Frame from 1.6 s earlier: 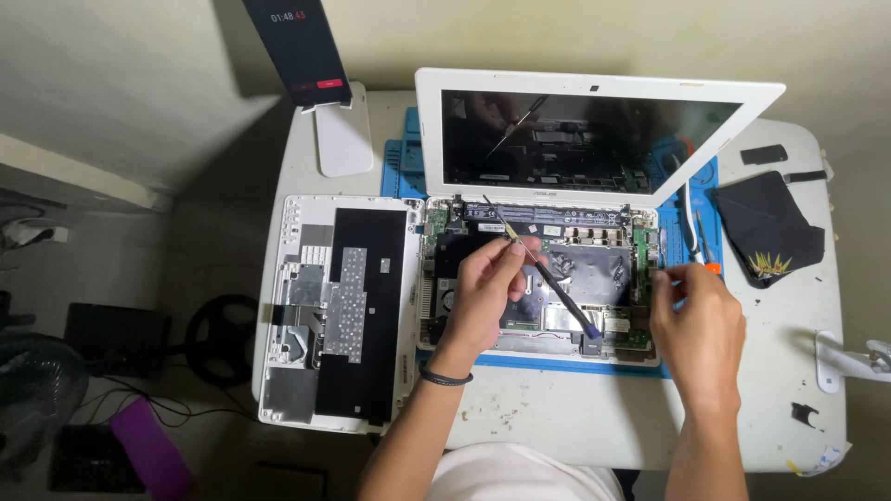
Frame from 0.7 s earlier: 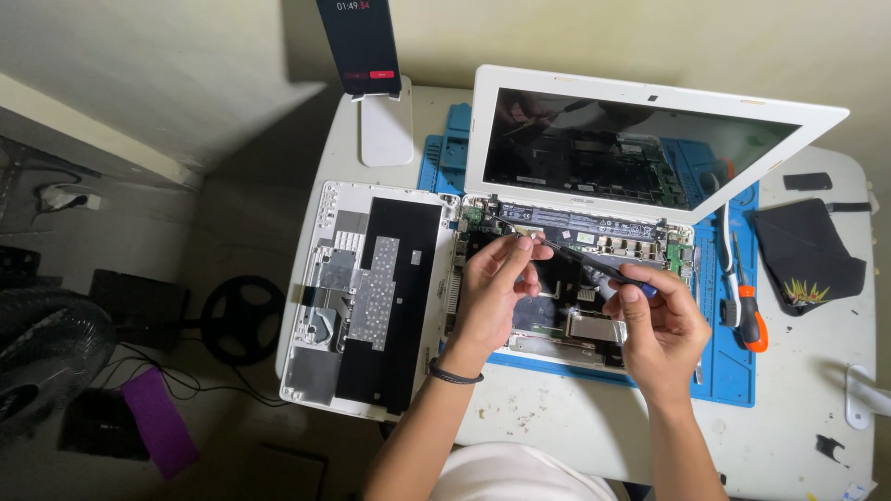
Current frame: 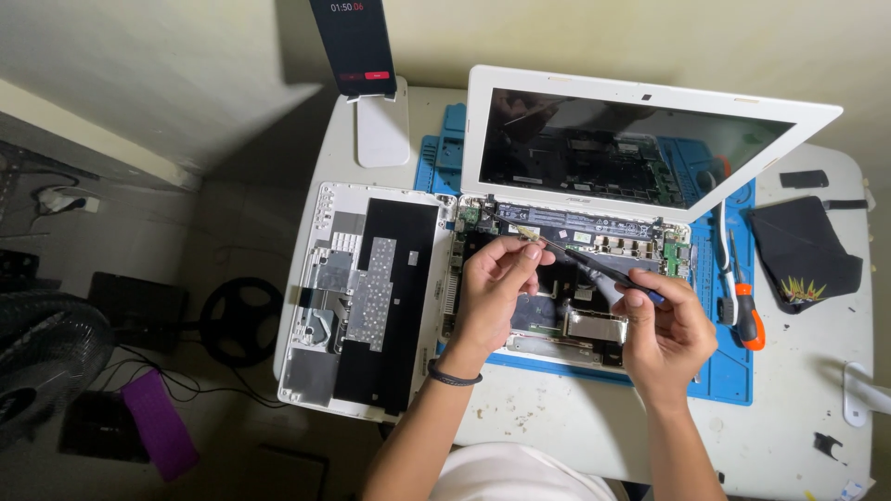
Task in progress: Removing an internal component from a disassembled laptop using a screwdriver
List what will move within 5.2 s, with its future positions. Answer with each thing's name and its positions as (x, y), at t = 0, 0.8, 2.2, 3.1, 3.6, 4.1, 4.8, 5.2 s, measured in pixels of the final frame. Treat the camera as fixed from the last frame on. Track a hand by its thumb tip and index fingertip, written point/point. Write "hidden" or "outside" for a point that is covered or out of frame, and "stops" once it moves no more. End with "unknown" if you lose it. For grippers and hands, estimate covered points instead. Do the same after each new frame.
black precision screwdriver with blue cap: (599, 267) (601, 256) (622, 280) (619, 269) (630, 261) (637, 257) (624, 256) (620, 248)
left hand: (540, 248)/(542, 243) (573, 276)/(575, 269) (633, 286)/(642, 276) (608, 260)/(611, 252) (559, 257)/(568, 223) (525, 257)/(536, 233) (530, 259)/(540, 238) (535, 260)/(543, 238)
right hand: (636, 288)/(635, 275) (647, 273)/(642, 265) (712, 280)/(714, 287) (677, 310)/(687, 265) (697, 269)/(693, 261) (692, 263)/(684, 257) (668, 266)/(661, 257) (674, 250)/(638, 238)

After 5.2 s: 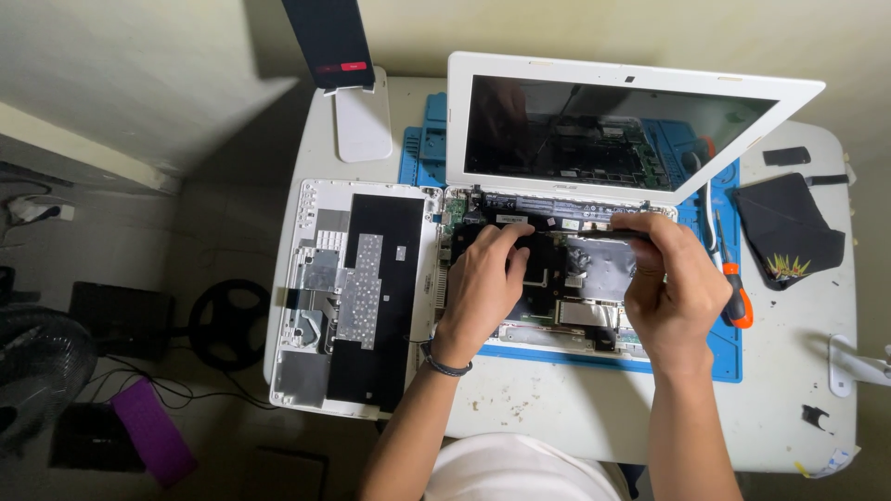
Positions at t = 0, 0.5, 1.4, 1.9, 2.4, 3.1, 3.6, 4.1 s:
black precision screwdriver with blue cap: (607, 235) (560, 219) (586, 214) (592, 219) (601, 228) (645, 232) (635, 235) (597, 234)
left hand: (523, 251)/(530, 228) (517, 257)/(522, 243) (527, 278)/(526, 250) (528, 276)/(524, 250) (531, 276)/(525, 247) (522, 263)/(519, 241) stops
right hand: (661, 235)/(625, 225) (569, 207)/(560, 191) (606, 220)/(585, 199) (596, 221)/(601, 207) (590, 227)/(612, 222) (664, 238)/(658, 223) (657, 245)/(648, 230) (624, 241)/(600, 234)

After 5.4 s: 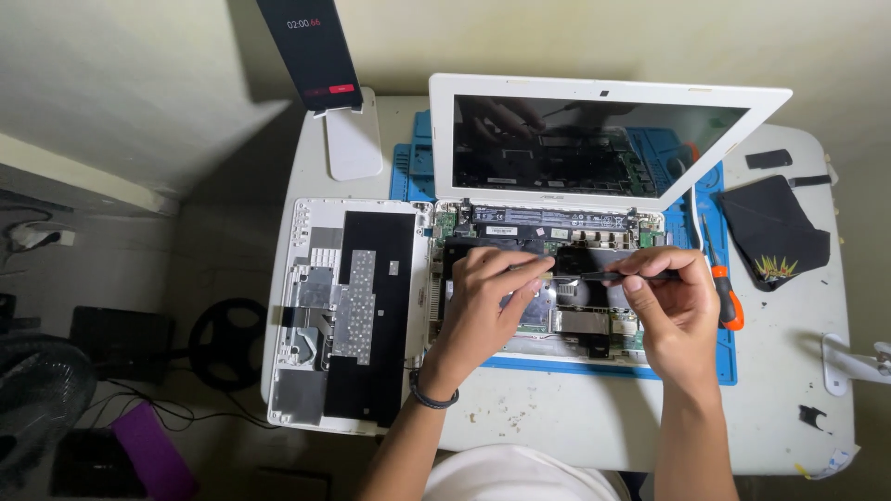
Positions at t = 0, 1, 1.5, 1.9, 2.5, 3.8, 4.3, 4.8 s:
black precision screwdriver with blue cap: (604, 276) (567, 281) stops
left hand: (537, 280)/(556, 260) (496, 260)/(481, 228) (510, 266)/(479, 232) (502, 258)/(478, 230) (499, 252)/(478, 230) stops
right hand: (631, 273)/(649, 273) (587, 280)/(591, 257) (567, 253)/(575, 240) (574, 251)/(572, 237) (578, 253)/(575, 237) (581, 251)/(576, 238) (577, 254)/(588, 234) (560, 243)/(562, 230)

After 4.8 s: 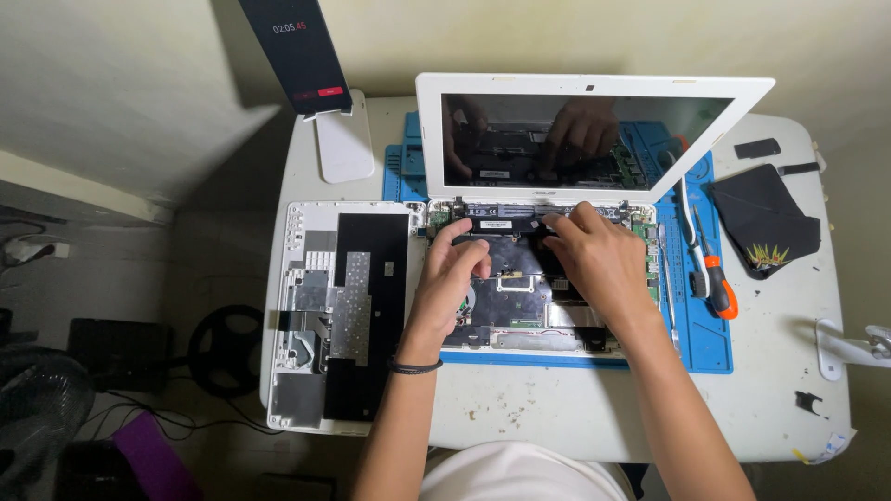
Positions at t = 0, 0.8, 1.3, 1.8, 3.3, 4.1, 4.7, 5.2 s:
black precision screwdriver with blue cap: (553, 274) (553, 274) (553, 274) (553, 274) (553, 274) (553, 274) (552, 286) (597, 252)
long black laptop battery: (537, 218) (531, 242) (503, 246) (517, 252) (408, 303) (391, 318) (388, 304) (388, 304)
left hand: (486, 246)/(473, 224) (506, 264)/(494, 250) (479, 250)/(487, 248) (488, 266)/(491, 278) (483, 288)/(488, 300) (481, 297)/(484, 282) (503, 283)/(504, 278) (536, 256)/(538, 248)
right hand: (550, 238)/(551, 225) (554, 237)/(551, 232) (526, 292)/(523, 231) (557, 248)/(572, 219) (383, 261)/(409, 225) (390, 262)/(382, 229) (563, 272)/(560, 251) (624, 255)/(623, 242)

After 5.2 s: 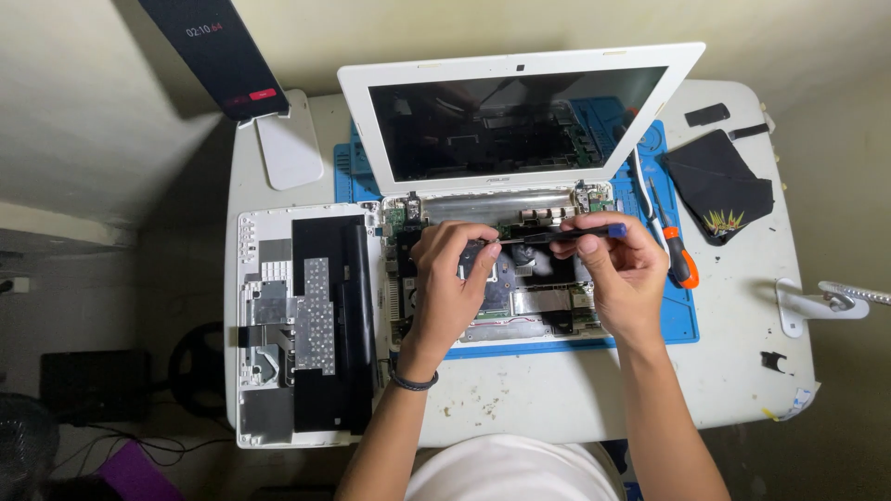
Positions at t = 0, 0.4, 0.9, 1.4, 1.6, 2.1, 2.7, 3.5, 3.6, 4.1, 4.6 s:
black precision screwdriver with blue cap: (557, 235) (651, 234) (665, 203) (677, 212) (684, 207) (679, 211) (673, 196) (641, 207) (639, 202) (648, 205) (652, 207)
left hand: (497, 245)/(498, 237) (513, 275)/(510, 257) stops
right hand: (584, 235)/(583, 222) (662, 237)/(673, 218) (665, 208)/(701, 196) (701, 223)/(739, 218) (708, 220)/(746, 216) (686, 224)/(726, 217) (667, 200)/(715, 190) (632, 209)/(660, 206) (637, 213)/(656, 205) (652, 218)/(674, 203) (656, 220)/(690, 205)

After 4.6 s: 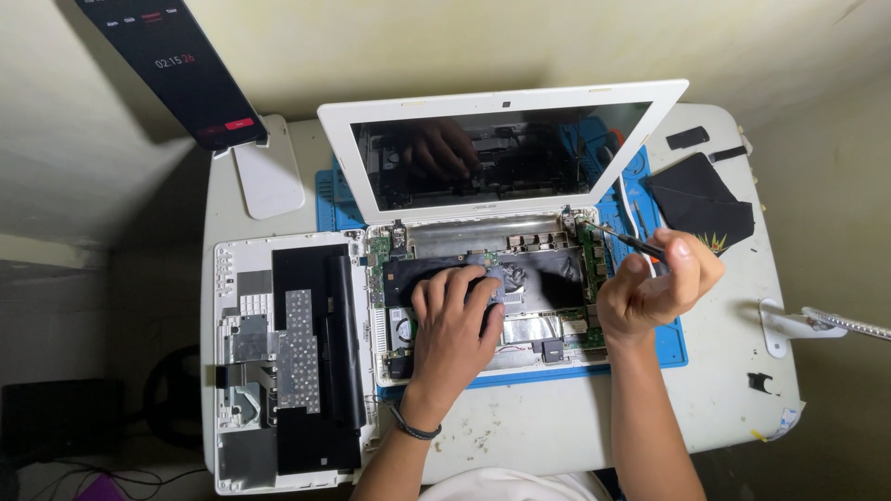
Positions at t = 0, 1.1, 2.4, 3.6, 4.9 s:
right hand: (642, 254)/(676, 241) (637, 243)/(678, 243) (657, 255)/(687, 238) (673, 256)/(709, 242) (657, 247)/(694, 233)

